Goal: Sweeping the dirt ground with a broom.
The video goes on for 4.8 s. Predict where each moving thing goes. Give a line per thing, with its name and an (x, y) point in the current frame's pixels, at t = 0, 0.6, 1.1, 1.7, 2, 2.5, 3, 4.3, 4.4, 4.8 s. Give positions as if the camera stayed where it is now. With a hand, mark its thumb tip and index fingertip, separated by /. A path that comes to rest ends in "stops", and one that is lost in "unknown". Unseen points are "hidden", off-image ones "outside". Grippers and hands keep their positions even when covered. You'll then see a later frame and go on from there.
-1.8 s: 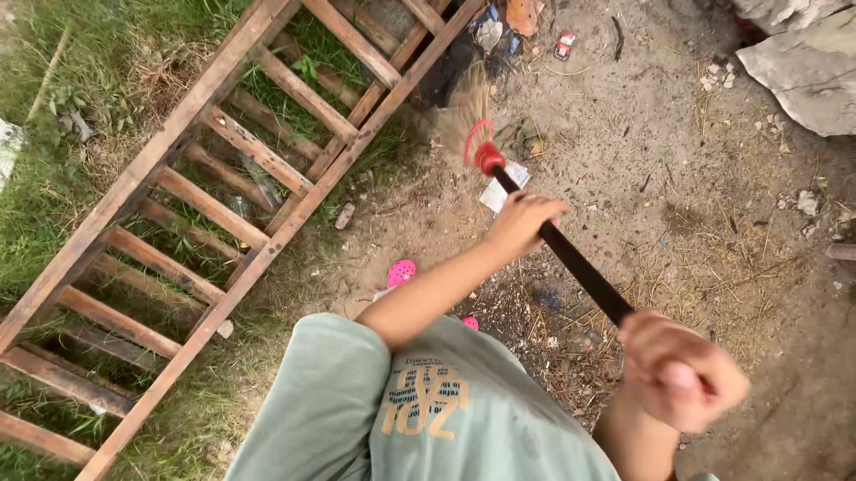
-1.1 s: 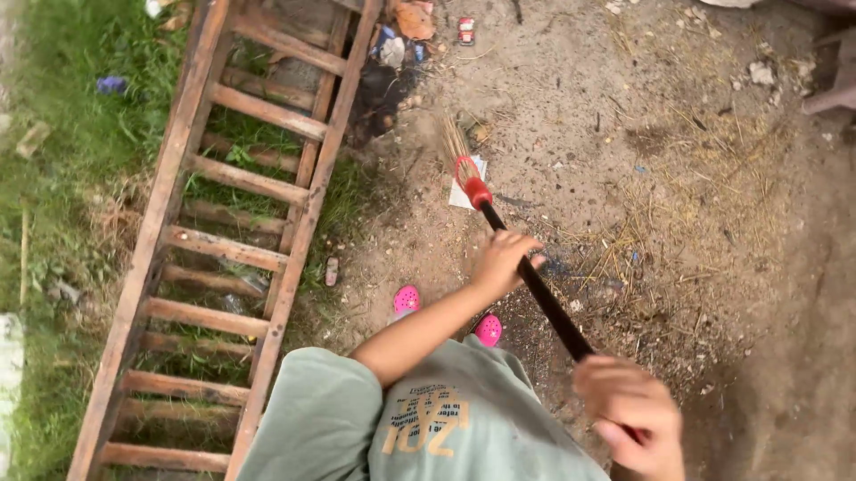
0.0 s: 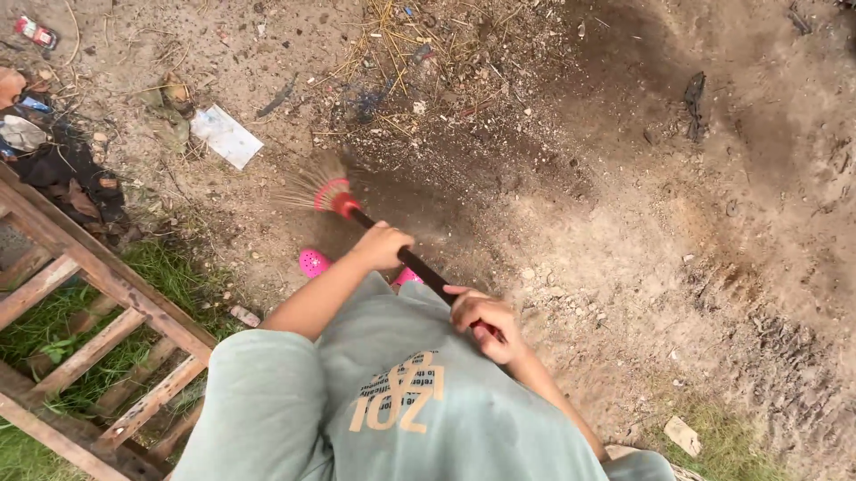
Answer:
straw broom with black handle: (381, 237) (551, 278) (458, 199) (411, 116) (452, 99) (408, 88) (635, 122) (543, 5) outside outside
left hand: (404, 258)/(408, 256) (555, 293)/(551, 291) (497, 233)/(488, 230) (428, 158)/(430, 157) (483, 156)/(483, 151) (426, 140)/(431, 140) (618, 173)/(632, 170) (547, 64)/(551, 65) (515, 59)/(519, 58) (674, 41)/(669, 36)
right hand: (475, 332)/(466, 334) (579, 347)/(569, 342) (598, 314)/(582, 313) (497, 169)/(485, 173) (619, 174)/(592, 172) (491, 138)/(478, 143) (728, 194)/(732, 175) (668, 22)/(665, 14) (646, 19)/(646, 11) outside

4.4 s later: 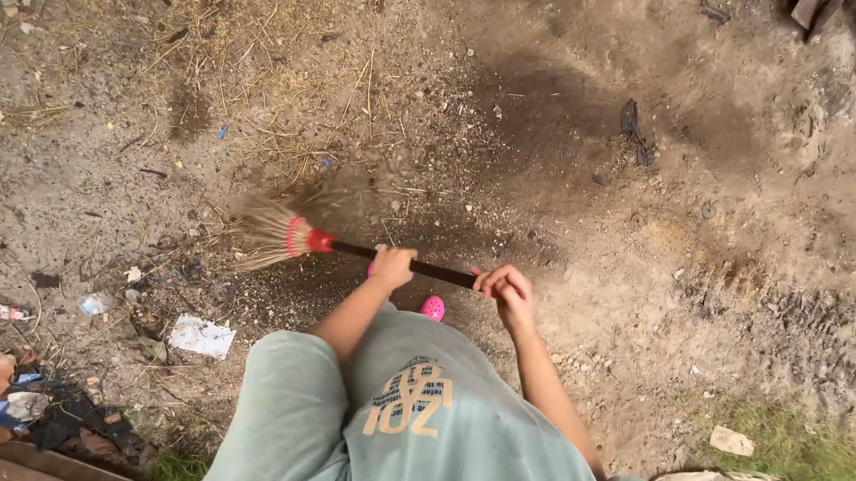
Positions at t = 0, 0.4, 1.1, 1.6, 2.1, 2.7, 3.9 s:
straw broom with black handle: (368, 254) (521, 242) (516, 275) (418, 287) (519, 293) (598, 250) (377, 182)
left hand: (414, 268)/(418, 264) (543, 263)/(538, 259) (546, 292)/(539, 280) (470, 293)/(471, 288) (535, 286)/(532, 284) (610, 259)/(601, 259) (436, 202)/(436, 198)
right hand: (502, 284)/(498, 284) (621, 319)/(604, 320) (705, 347)/(689, 344) (575, 326)/(568, 331) (615, 332)/(604, 336) (676, 318)/(665, 318) (522, 194)/(513, 199)

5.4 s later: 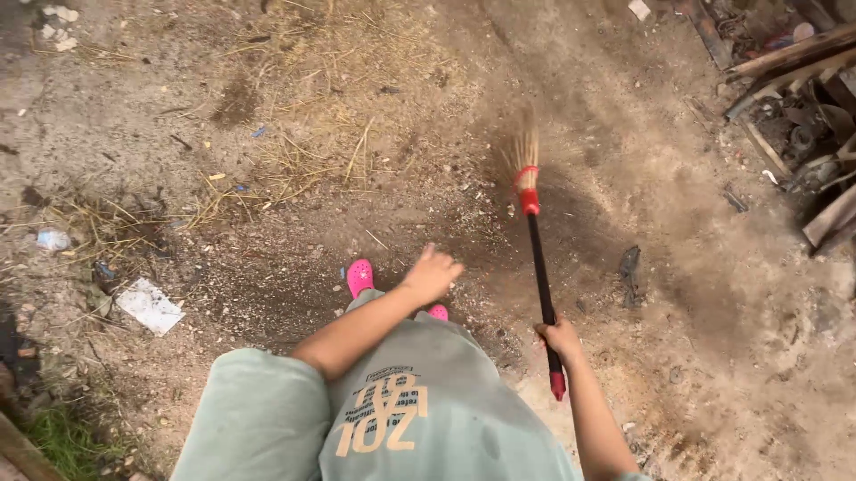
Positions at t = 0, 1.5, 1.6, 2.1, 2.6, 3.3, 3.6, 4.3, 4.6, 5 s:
straw broom with black handle: (538, 254) (335, 208) (372, 213) (458, 274) (468, 231) (301, 141) (348, 134) (486, 54) (385, 59) outside
left hand: (444, 279)/(457, 269) (391, 253)/(386, 235) (432, 244)/(415, 240) (470, 286)/(468, 284) (501, 248)/(487, 239) (365, 174)/(349, 167) (391, 165)/(381, 158) (515, 94)/(502, 93) (427, 102)/(430, 94) (543, 45)/(526, 39)
right hand: (533, 323)/(543, 309) (409, 278)/(401, 260) (466, 263)/(446, 254) (510, 330)/(496, 328) (556, 305)/(536, 308) (389, 147)/(373, 151) (344, 150)/(332, 148) (526, 51)/(509, 50) (494, 53)/(483, 56) outside

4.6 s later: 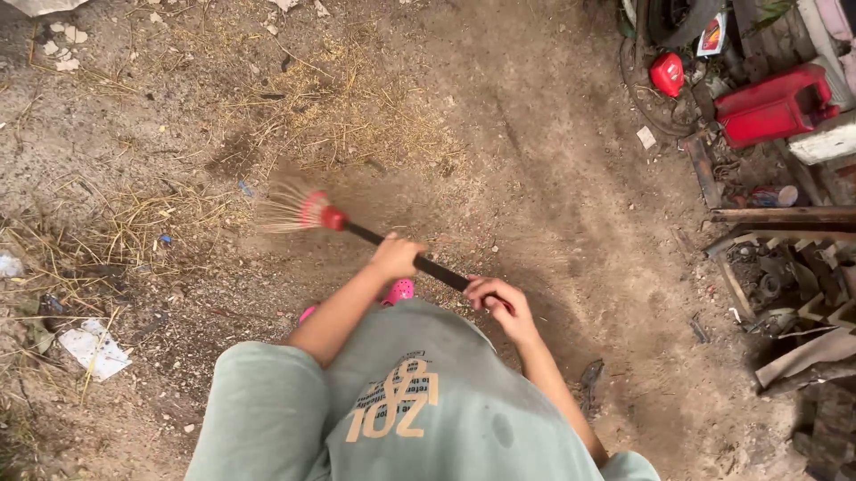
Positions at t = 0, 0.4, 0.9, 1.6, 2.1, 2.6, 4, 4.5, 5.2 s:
straw broom with black handle: (381, 243) (513, 251) (477, 184) (503, 125) (436, 176) (434, 225) (366, 178) (298, 127) (259, 107)
left hand: (418, 267)/(422, 258) (537, 274)/(521, 265) (505, 212)/(501, 209) (534, 161)/(520, 160) (472, 204)/(467, 196) (470, 248)/(475, 244) (434, 196)/(429, 187) (344, 152)/(343, 150) (310, 141)/(312, 135)
right hand: (485, 300)/(474, 299) (623, 326)/(601, 325) (574, 233)/(558, 238) (584, 166)/(566, 173) (561, 210)/(544, 221) (556, 275)/(543, 281) (491, 197)/(478, 202) (349, 129)/(340, 137) (321, 106)/(311, 113)

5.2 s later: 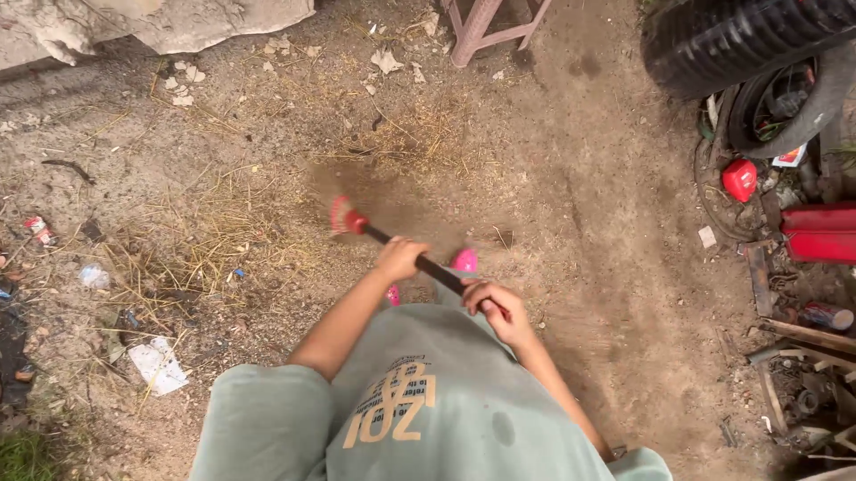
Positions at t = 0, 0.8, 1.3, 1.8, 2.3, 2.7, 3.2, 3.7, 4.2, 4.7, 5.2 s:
straw broom with black handle: (404, 251) (547, 178) (652, 143) (501, 140) (467, 115) (588, 55) (582, 30) (623, 1) outside outside outside
left hand: (428, 262)/(431, 257) (546, 201)/(548, 196) (654, 179)/(646, 171) (532, 174)/(531, 164) (480, 142)/(481, 137) (613, 102)/(598, 92) (589, 71)/(590, 67) (621, 42)/(614, 40) (623, 10)/(613, 9) outside outside
right hand: (488, 300)/(476, 305) (648, 198)/(636, 202) (762, 177)/(744, 178) (679, 142)/(658, 149) (542, 110)/(533, 121) (773, 35)/(741, 44) (686, 2)/(672, 17) outside outside outside outside

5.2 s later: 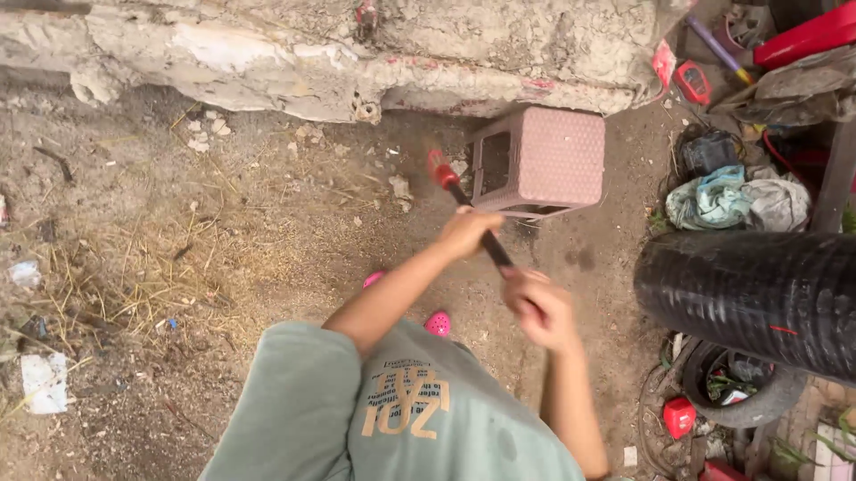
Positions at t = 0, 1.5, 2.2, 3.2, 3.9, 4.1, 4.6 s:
straw broom with black handle: (476, 220) (404, 299) (436, 356) (216, 324) (298, 310) (291, 304) (222, 307)
left hand: (492, 231)/(487, 235) (432, 294)/(426, 293) (456, 342)/(456, 337) (293, 313)/(293, 305) (359, 309)/(362, 306) (362, 304)/(365, 297) (294, 302)/(291, 296)
right hand: (517, 300)/(511, 306) (483, 387)/(479, 381) (508, 420)/(509, 415) (335, 365)/(339, 362) (346, 391)/(350, 394) (393, 446)/(392, 441) (275, 382)/(290, 375)

